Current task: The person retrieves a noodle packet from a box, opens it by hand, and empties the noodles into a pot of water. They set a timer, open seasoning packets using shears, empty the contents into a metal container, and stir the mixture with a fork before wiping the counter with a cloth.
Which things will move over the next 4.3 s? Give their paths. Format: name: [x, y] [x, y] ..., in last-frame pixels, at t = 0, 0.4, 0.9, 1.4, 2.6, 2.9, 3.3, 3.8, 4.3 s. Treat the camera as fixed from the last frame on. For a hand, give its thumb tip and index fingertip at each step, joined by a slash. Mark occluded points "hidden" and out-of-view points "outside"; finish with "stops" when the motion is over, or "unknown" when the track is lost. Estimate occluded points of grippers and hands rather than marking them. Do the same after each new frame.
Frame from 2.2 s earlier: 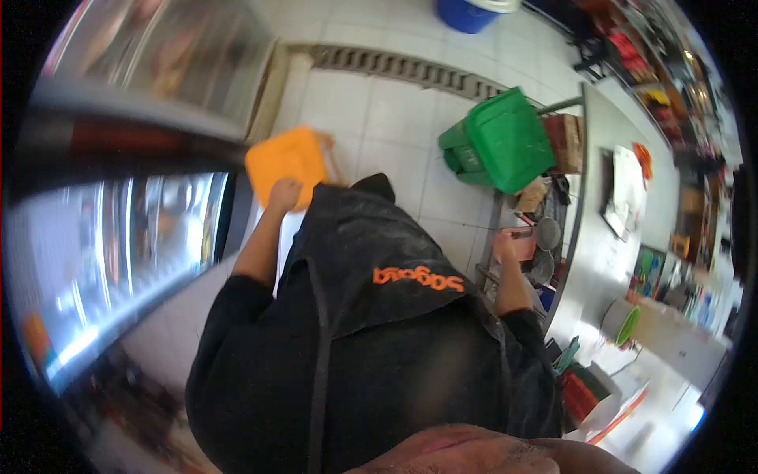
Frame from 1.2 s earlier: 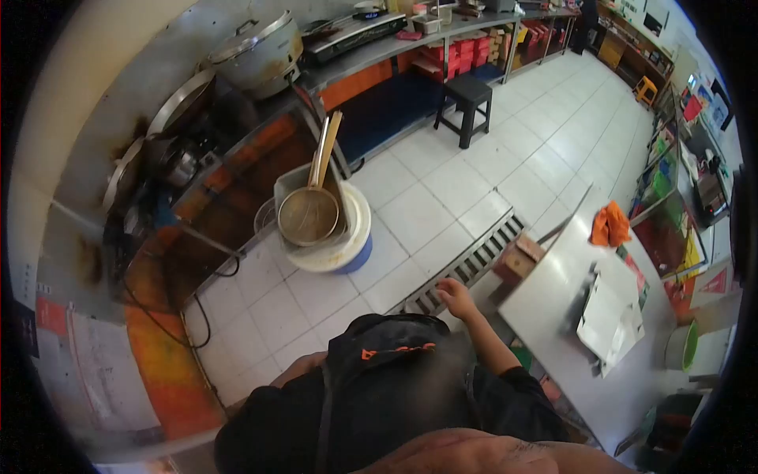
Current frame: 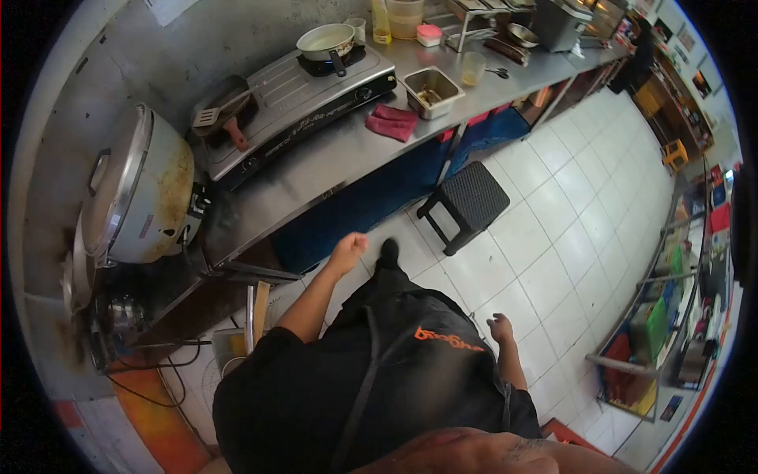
left hand: [367, 244]/[367, 240] [411, 93]/[413, 100] [405, 75]/[412, 80] [421, 251]/[422, 251] [423, 311]/[419, 312] [423, 312]/[419, 312] [426, 307]/[421, 305] [421, 298]/[416, 297] [428, 293]/[422, 291]
right hand: [488, 321]/[496, 315] [499, 290]/[504, 289] [492, 281]/[495, 282] [459, 371]/[460, 374] [478, 413]/[475, 411] [476, 412]/[473, 411] [476, 416]/[472, 417] [473, 422]/[469, 423] [473, 437]/[468, 438]

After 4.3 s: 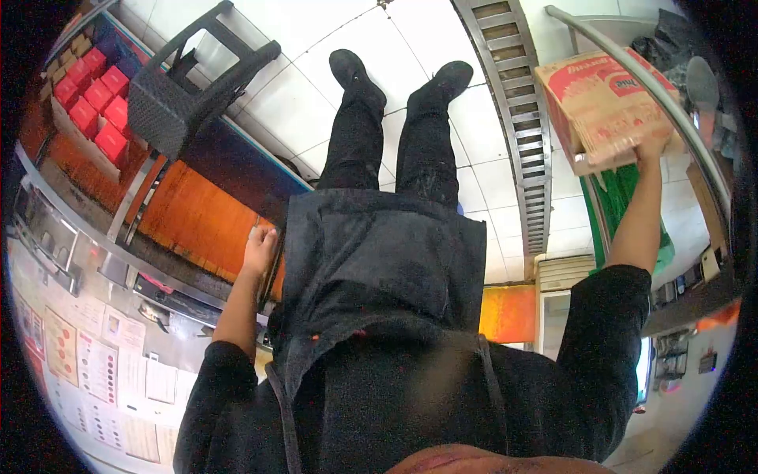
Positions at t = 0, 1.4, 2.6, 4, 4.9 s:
left hand: [271, 229]/[272, 232] [164, 384]/[149, 362] [165, 381]/[163, 382] [162, 389]/[161, 387] [170, 374]/[167, 373]
right hand: [635, 122]/[632, 126] [153, 392]/[135, 381] [163, 379]/[156, 375] [163, 392]/[158, 390] [165, 375]/[163, 373]

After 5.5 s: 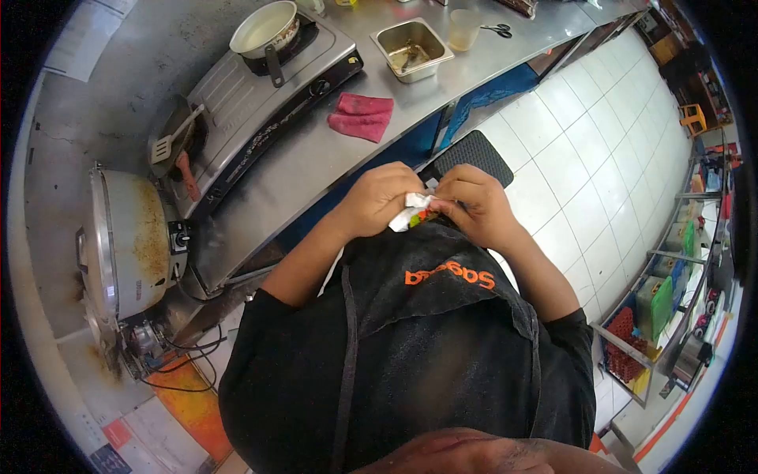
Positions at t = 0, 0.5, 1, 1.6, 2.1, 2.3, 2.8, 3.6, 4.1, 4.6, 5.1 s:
instant noodle packet: [416, 212] [464, 188] [381, 115] [369, 100] [381, 73] [389, 54] [424, 9] [465, 23] [447, 41] [453, 42] [447, 51]
black-handled scissors: [496, 28] [496, 28] [496, 28] [494, 28] [498, 25] [506, 36] outside outside [490, 65] [473, 28] [473, 28]
left hand: [409, 199]/[423, 192] [463, 193]/[454, 181] [370, 113]/[360, 118] [350, 101]/[346, 100] [357, 76]/[351, 78] [365, 52]/[361, 57] [413, 3]/outside [460, 19]/[454, 13] [438, 40]/[431, 34] [445, 45]/[439, 38] [422, 28]/[422, 38]
right hand: [439, 207]/[439, 199] [472, 177]/[471, 167] [493, 101]/[494, 94] [503, 35]/[499, 26] [503, 35]/[505, 35] [507, 38]/[505, 38] [477, 0]/outside [483, 13]/outside [491, 83]/[497, 75] [461, 64]/[456, 51] [446, 74]/[431, 53]

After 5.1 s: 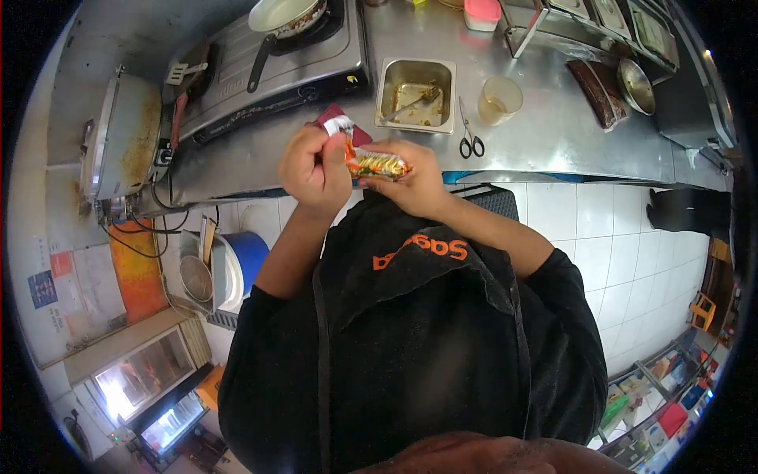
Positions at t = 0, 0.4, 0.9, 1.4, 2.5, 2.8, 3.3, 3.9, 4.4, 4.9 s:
instant noodle packet: [372, 162] [384, 159] [398, 157] [395, 148] [354, 145] [340, 154] [337, 152] [321, 125] [334, 118] [319, 122]
translucent plastic cup: [500, 101] [500, 101] [500, 101] [500, 101] [500, 101] [501, 100] [510, 66] hidden hidden hidden
dry noodle block: [381, 166] [393, 164] [407, 163] [396, 153] [338, 145] [320, 147] [315, 147] hidden hidden hidden
left hand: [335, 133]/[334, 144] [375, 164]/[365, 143] [372, 146]/[365, 140] [360, 125]/[366, 130] [381, 181]/[346, 115] [357, 188]/[333, 122] [352, 183]/[323, 120] [347, 171]/[337, 126] [330, 135]/[352, 116] [362, 168]/[333, 106]
right hand: [364, 184]/[364, 151] [382, 177]/[383, 142] [386, 173]/[390, 140] [387, 164]/[396, 130] [436, 169]/[440, 115] [485, 117]/[532, 92] [473, 92]/[519, 39] unknown

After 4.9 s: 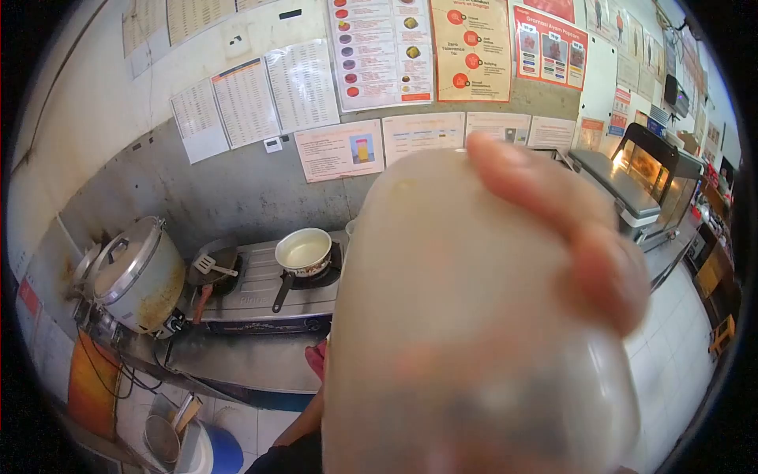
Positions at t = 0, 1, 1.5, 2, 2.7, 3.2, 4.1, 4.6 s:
instant noodle packet: [326, 344] [304, 342] [270, 362] [250, 353] [257, 350] [261, 353] stops
dry noodle block: hidden [304, 343] [273, 362] [253, 354] [259, 351] [262, 353] [267, 357] [269, 355]
left hand: [360, 372]/[339, 335] [312, 374]/[298, 315] [255, 376]/[294, 353] [239, 356]/[276, 355] [238, 362]/[274, 354] [255, 366]/[278, 350] stops
right hand: [422, 395]/[486, 170] [484, 317]/[507, 307] [272, 351]/[269, 353] [252, 344]/[251, 345] [258, 343]/[257, 342] [269, 355]/[265, 349] [271, 359]/[264, 347] [269, 358]/[261, 344]

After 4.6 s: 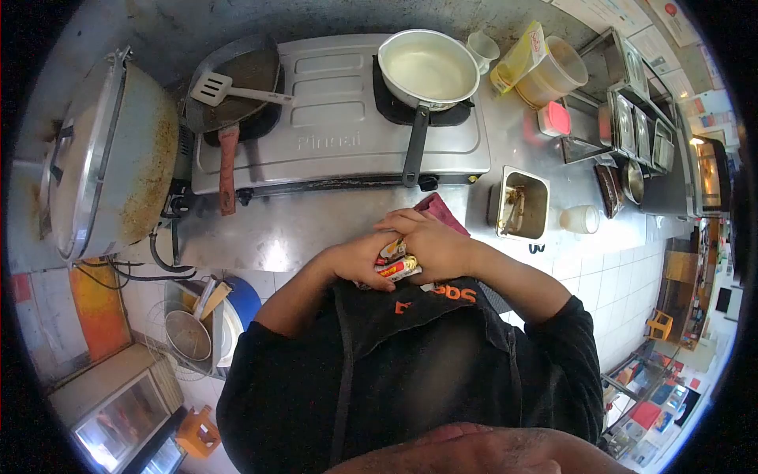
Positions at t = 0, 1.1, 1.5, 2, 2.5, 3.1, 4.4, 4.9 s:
instant noodle packet: [397, 262] [391, 276] [390, 275] [365, 262] [312, 233] [380, 251] [450, 31] [430, 88]
silver seasoning sachets: hidden hidden hidden [365, 252] [413, 226] hidden [386, 229] [386, 229]
dry noodle block: [404, 265] [402, 283] [400, 279] [376, 272] [315, 233] [371, 253] [426, 63] [431, 63]
left hand: [389, 296]/[407, 244] [367, 305]/[406, 264] [364, 301]/[399, 266] [345, 291]/[386, 238] [308, 277]/[320, 206] [388, 298]/[377, 173] [296, 224]/[284, 172] [304, 222]/[294, 175]
right hand: [411, 276]/[389, 249] [407, 278]/[408, 268] [404, 271]/[402, 266] [399, 247]/[389, 245] [429, 216]/[424, 219] [423, 237]/[379, 217] [465, 8]/[471, 11] [407, 93]/[441, 70]

